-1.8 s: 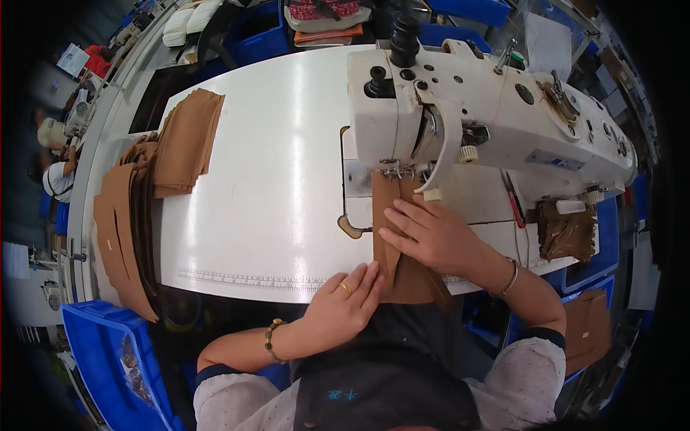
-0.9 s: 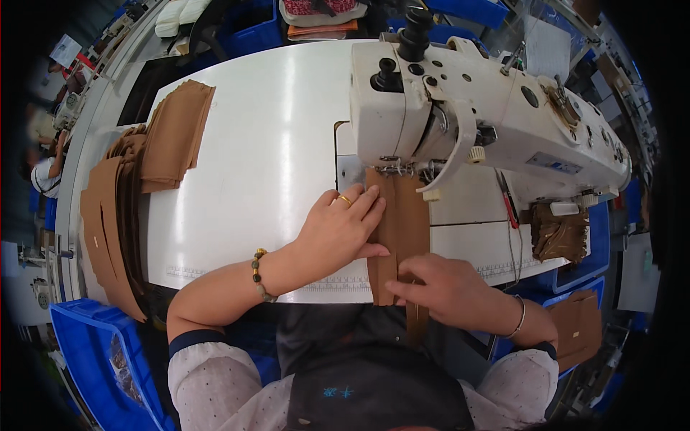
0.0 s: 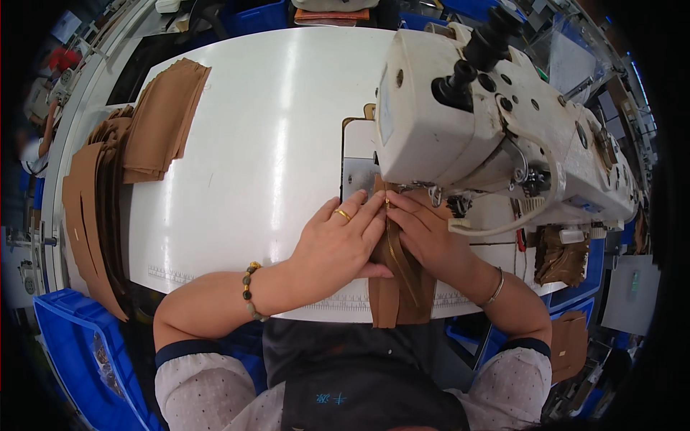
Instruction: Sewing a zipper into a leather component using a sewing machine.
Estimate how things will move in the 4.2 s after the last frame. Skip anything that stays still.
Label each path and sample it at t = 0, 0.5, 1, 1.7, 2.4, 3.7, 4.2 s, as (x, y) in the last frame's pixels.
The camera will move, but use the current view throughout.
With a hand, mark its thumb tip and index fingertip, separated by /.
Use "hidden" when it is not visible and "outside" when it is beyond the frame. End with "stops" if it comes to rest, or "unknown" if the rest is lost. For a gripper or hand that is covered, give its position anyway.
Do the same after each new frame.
brown rectangular lining piece: (404, 254) (403, 255) (402, 262) (402, 265) (406, 260) (414, 243) (414, 247)
brown zipper with gold teeth: (397, 253) (395, 254) (393, 262) (397, 263) (399, 253) (385, 242) (388, 244)
left hand: (381, 271)/(379, 211) (382, 272)/(378, 211) (382, 281)/(379, 214) (384, 280)/(382, 213) (389, 269)/(384, 205) (365, 308)/(385, 287) (368, 311)/(385, 287)
right hand: (402, 230)/(394, 208) (406, 241)/(393, 217) (402, 255)/(391, 221) (404, 261)/(393, 220) (409, 245)/(397, 209) (390, 326)/(379, 322) (385, 336)/(388, 332)

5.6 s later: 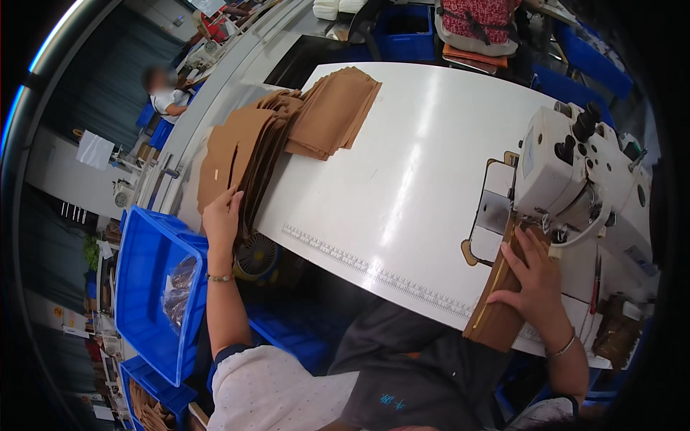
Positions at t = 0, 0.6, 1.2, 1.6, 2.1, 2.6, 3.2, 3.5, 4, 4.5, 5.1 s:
brown rectangular lining piece: (511, 284) (507, 284) (506, 339) (506, 340) (506, 339) hidden hidden hidden (512, 337) stops
brown zipper with gold teeth: (496, 278) (492, 278) (474, 314) (476, 314) (476, 311) (491, 282) stops
brown leather panel with slot: (229, 167) (373, 216) (460, 308) (459, 304) (460, 298) (467, 276) (471, 269) stops
left hand: (239, 198)/(231, 193) (360, 280)/(383, 229) (486, 282)/(507, 247) (487, 263)/(504, 232) (489, 254)/(502, 225) (499, 211)/(502, 192) (488, 257)/(503, 228) (488, 254)/(502, 224) (486, 263)/(500, 231) stops
right hand: (488, 303)/(508, 246) (481, 303)/(503, 246) (502, 282)/(507, 246) (489, 293)/(506, 252) (491, 291)/(504, 257) (495, 289)/(500, 257) (503, 290)/(504, 254) stops

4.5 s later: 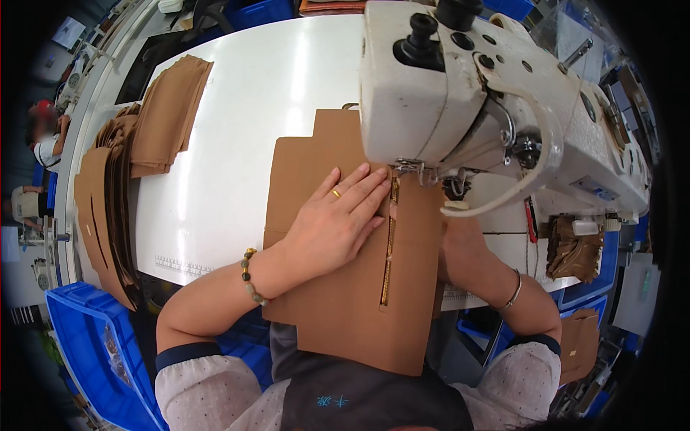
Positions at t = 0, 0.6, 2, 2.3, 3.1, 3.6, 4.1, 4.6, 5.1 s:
brown rectangular lining piece: (439, 302) (439, 300) (437, 294) (440, 292) (439, 294) (440, 292) (447, 257) stops
left hand: (378, 220)/(385, 184) (375, 222)/(383, 188) (376, 216)/(381, 190) (381, 216)/(388, 189) (382, 221)/(382, 181) (385, 226)/(386, 187) (390, 222)/(390, 185) stops
right hand: (410, 247)/(400, 213) (411, 248)/(401, 214) (428, 250)/(416, 231) (418, 221)/(429, 201) (400, 239)/(405, 203) (403, 237)/(409, 197) unknown

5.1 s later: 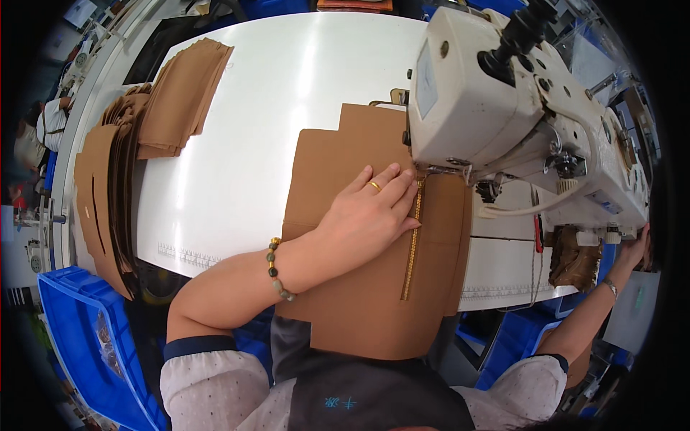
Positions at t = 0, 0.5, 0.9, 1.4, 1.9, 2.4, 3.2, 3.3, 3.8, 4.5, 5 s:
brown rectangular lining piece: (463, 259) (464, 259) (461, 251) (462, 250) (459, 261) (454, 270) (459, 262) (459, 261) (455, 290) (456, 292) (454, 296)
left hand: (410, 224)/(412, 185) (410, 223)/(412, 184) (416, 223)/(415, 183) (417, 226)/(415, 183) (404, 227)/(405, 184) (401, 229)/(400, 185) (407, 227)/(404, 180) (408, 227)/(405, 180) (403, 242)/(410, 204) (403, 251)/(409, 206) (399, 251)/(407, 192)
right hand: (648, 222)/(642, 214) (648, 222)/(642, 214) (653, 219)/(647, 212) (642, 229)/(638, 218) (547, 233)/(552, 216) (418, 218)/(433, 183) (484, 168)/(486, 158) (483, 166)/(485, 156) (420, 219)/(427, 197) (417, 226)/(424, 199) (412, 236)/(422, 205)

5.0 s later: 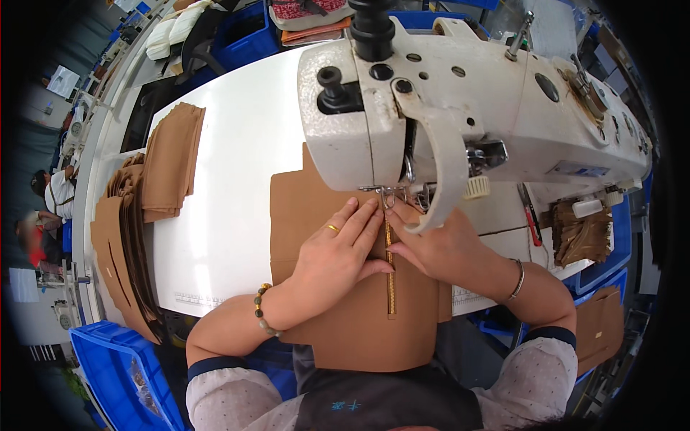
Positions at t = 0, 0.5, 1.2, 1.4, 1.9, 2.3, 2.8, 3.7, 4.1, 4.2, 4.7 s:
brown rectangular lining piece: (445, 302) (445, 299) (447, 287) (447, 286) (448, 283) (446, 281) (432, 272) (438, 259) (445, 250) stops
brown zipper with gold teeth: (389, 259) (391, 256) (391, 246) (392, 244) (391, 243) (388, 236) (389, 240) (390, 233) stops
brown leather panel with slot: (356, 261) (356, 259) (356, 248) (356, 246) stops
left hand: (384, 268)/(378, 211) (385, 267)/(376, 212) (387, 252)/(375, 197) (387, 248)/(375, 197) (386, 244)/(375, 197) (387, 297)/(380, 240) (347, 284)/(352, 273) (349, 280)/(358, 266) (366, 327)/(391, 296) stops
right hand: (394, 252)/(396, 221) (395, 253)/(393, 212) (395, 239)/(395, 205) (396, 239)/(396, 205) (401, 221)/(411, 211) (416, 238)/(421, 223) (421, 312)/(426, 305) (407, 306)/(403, 296) (404, 323)/(394, 305) stops

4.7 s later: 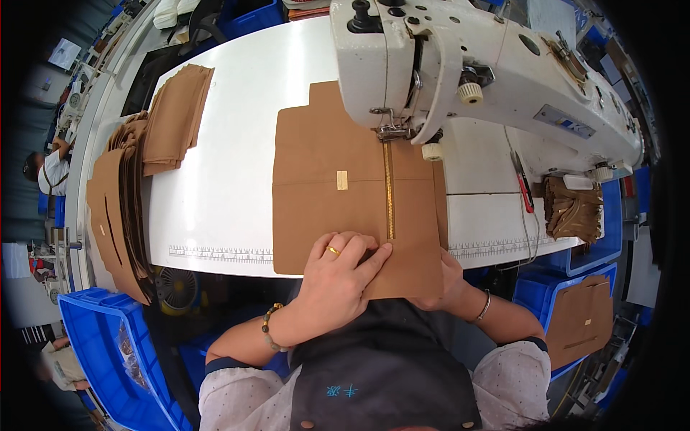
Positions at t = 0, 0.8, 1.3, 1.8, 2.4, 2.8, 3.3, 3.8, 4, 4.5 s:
brown rectangular lining piece: (441, 205) (442, 210) (441, 200) (439, 174) hidden hidden hidden hidden hidden hidden
brown zipper with gold teeth: (389, 187) (388, 188) (387, 184) (388, 187) (387, 168) (385, 164) (387, 165) (384, 160) (386, 156) hidden
brown leather panel with slot: (358, 194) (357, 196) (356, 194) (356, 194) (358, 168) (358, 164) (358, 162) (350, 143) (348, 148) (340, 132)
left hand: (364, 274)/(390, 246) (392, 308)/(388, 250) (374, 269)/(383, 246) (383, 255)/(380, 192) (381, 220)/(377, 157) (379, 227)/(374, 174) (381, 231)/(379, 181) (379, 200)/(374, 156) (383, 211)/(377, 167) (383, 204)/(378, 158)
right hand: (401, 282)/(389, 263) (437, 277)/(440, 270) (399, 267)/(394, 242) (400, 263)/(399, 205) (396, 228)/(395, 177) (397, 227)/(395, 185) (398, 225)/(395, 187) (396, 200)/(400, 172) (397, 207)/(399, 173) (395, 200)/(399, 165)

